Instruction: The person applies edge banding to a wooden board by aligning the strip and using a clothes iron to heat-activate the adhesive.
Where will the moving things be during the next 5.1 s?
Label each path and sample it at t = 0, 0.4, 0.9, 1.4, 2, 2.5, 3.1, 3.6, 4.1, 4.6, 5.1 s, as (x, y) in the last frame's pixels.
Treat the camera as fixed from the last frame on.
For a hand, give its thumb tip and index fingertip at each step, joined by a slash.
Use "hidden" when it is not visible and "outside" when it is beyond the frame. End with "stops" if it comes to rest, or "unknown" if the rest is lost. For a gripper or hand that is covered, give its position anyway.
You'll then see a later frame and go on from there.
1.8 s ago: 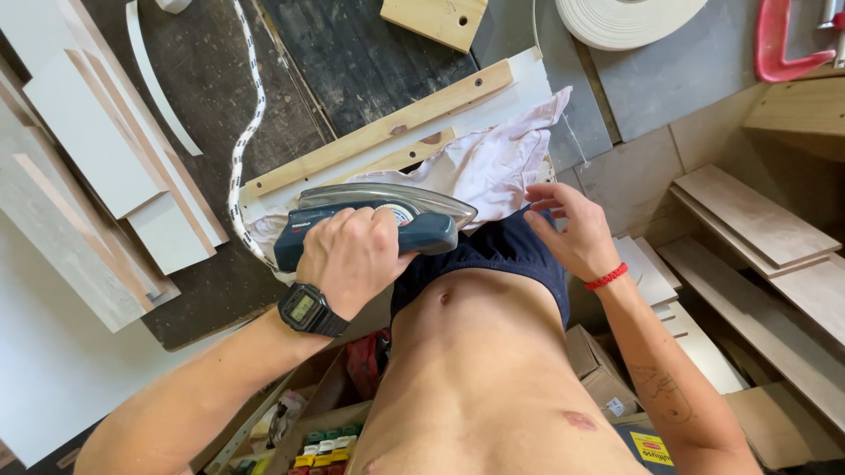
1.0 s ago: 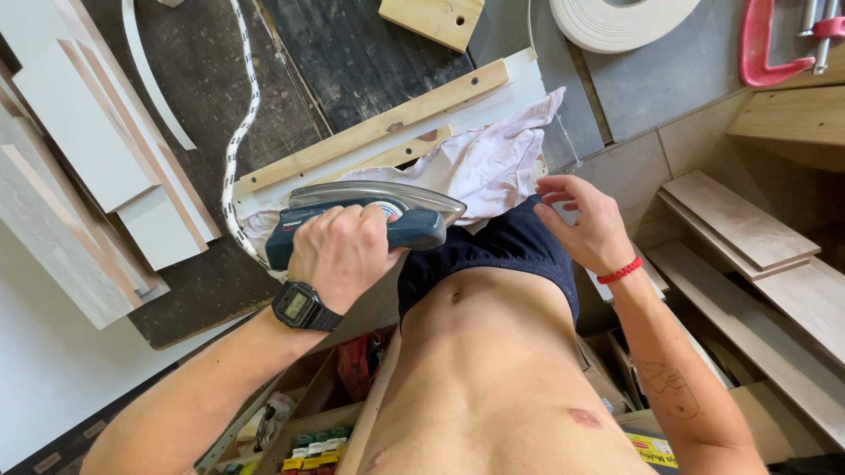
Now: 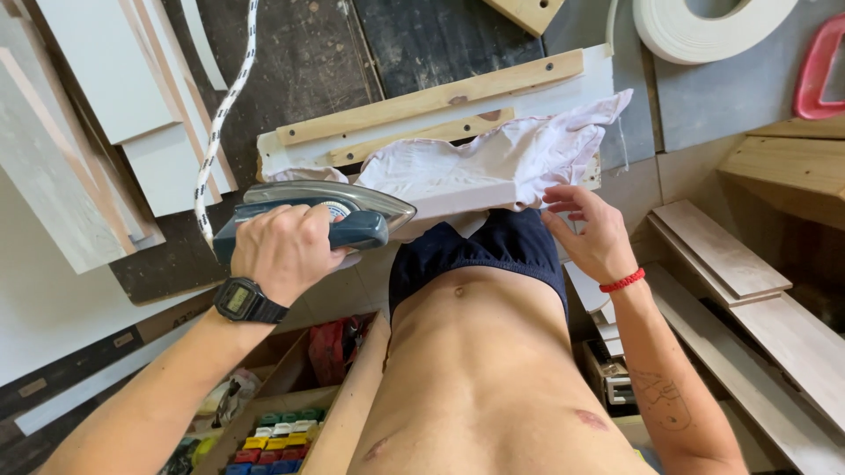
blue clothes iron: (314, 216) (309, 219) (375, 207) (462, 195) (484, 188) (400, 203) (311, 225) (317, 223) (408, 207) (470, 186) (503, 179)
left hand: (346, 234)/(319, 233) (343, 239)/(313, 239) (426, 217)/(391, 230) (498, 199)/(471, 217) (521, 190)/(495, 209) (443, 214)/(407, 223) (333, 239)/(313, 244) (343, 235)/(321, 242) (448, 219)/(417, 228) (497, 203)/(480, 207) (524, 183)/(510, 205)
right hand: (543, 218)/(546, 192) (544, 218)/(543, 194) (551, 212)/(552, 188) (571, 206)/(576, 184) (592, 205)/(598, 182) (576, 200)/(580, 177) (558, 198)/(560, 176) (557, 197)/(558, 172) (574, 195)/(575, 172) (603, 198)/(606, 175) (623, 186)/(628, 162)

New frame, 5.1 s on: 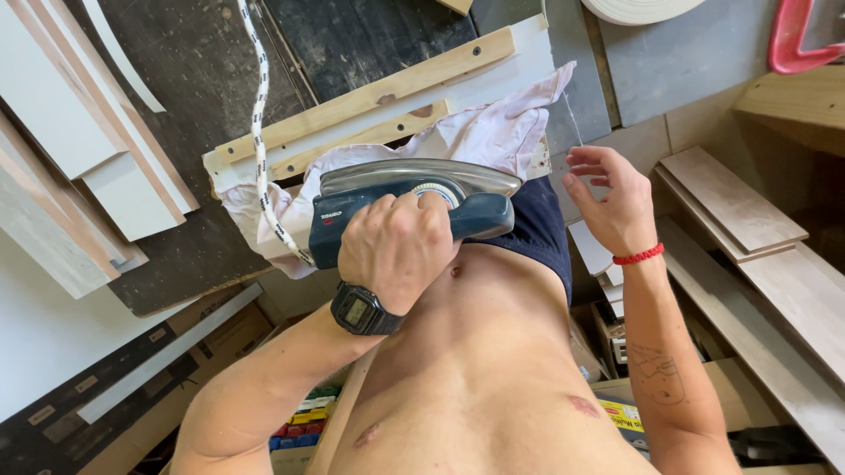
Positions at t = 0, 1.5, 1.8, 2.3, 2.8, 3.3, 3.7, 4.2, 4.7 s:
blue clothes iron: (413, 199) (235, 252) (230, 254) (251, 248) (303, 233) (372, 214) (405, 204) (381, 214) (311, 232)
left hand: (435, 202)/(424, 225) (263, 258)/(239, 273) (260, 260)/(236, 275) (289, 254)/(260, 269) (335, 235)/(313, 254) (399, 211)/(386, 235) (431, 204)/(422, 231) (393, 229)/(395, 247) (347, 239)/(323, 253)
right hand: (568, 177)/(571, 150) (496, 192)/(498, 167) (492, 194)/(495, 168) (497, 190)/(500, 164) (516, 191)/(520, 166) (539, 186)/(542, 162) (545, 177)/(549, 153) (536, 176)/(544, 141) (512, 169)/(527, 141)

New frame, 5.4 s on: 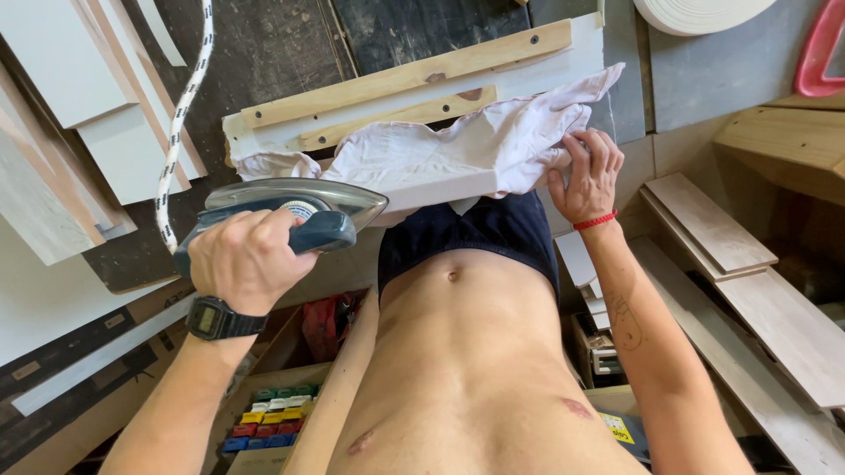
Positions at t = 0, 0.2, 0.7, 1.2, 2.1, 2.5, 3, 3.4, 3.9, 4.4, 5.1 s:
blue clothes iron: (281, 214) (274, 217) (279, 216) (364, 199) (454, 182) (453, 182) (398, 194) (328, 208) (268, 218) (279, 218) (379, 198)
left hand: (310, 227)/(286, 235) (299, 229)/(275, 239) (308, 230)/(286, 239) (402, 211)/(378, 221) (465, 194)/(468, 214) (465, 198)/(466, 215) (421, 202)/(409, 220) (364, 218)/(341, 227) (300, 241)/(279, 234) (318, 243)/(294, 235) (417, 214)/(390, 225)

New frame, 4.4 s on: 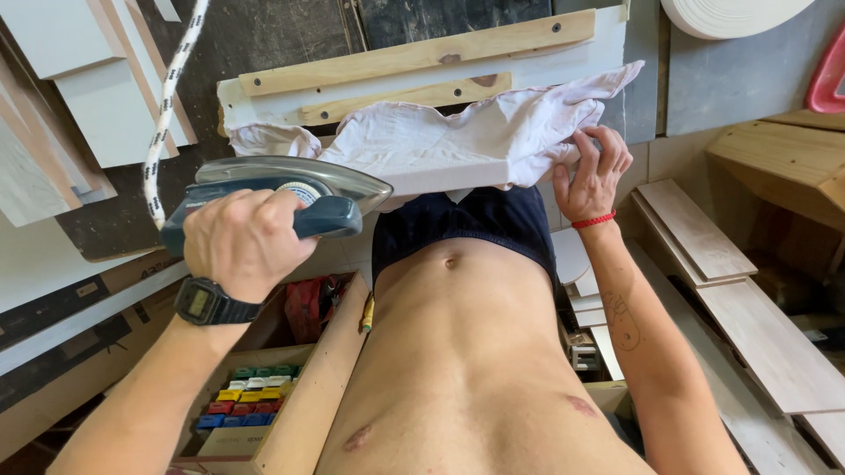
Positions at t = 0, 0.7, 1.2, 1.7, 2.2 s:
blue clothes iron: (277, 195) (386, 181) (448, 171) (439, 174) (352, 183)
left hand: (316, 224)/(291, 214) (424, 201)/(395, 211) (471, 186)/(461, 200) (460, 192)/(453, 208) (422, 192)/(352, 227)

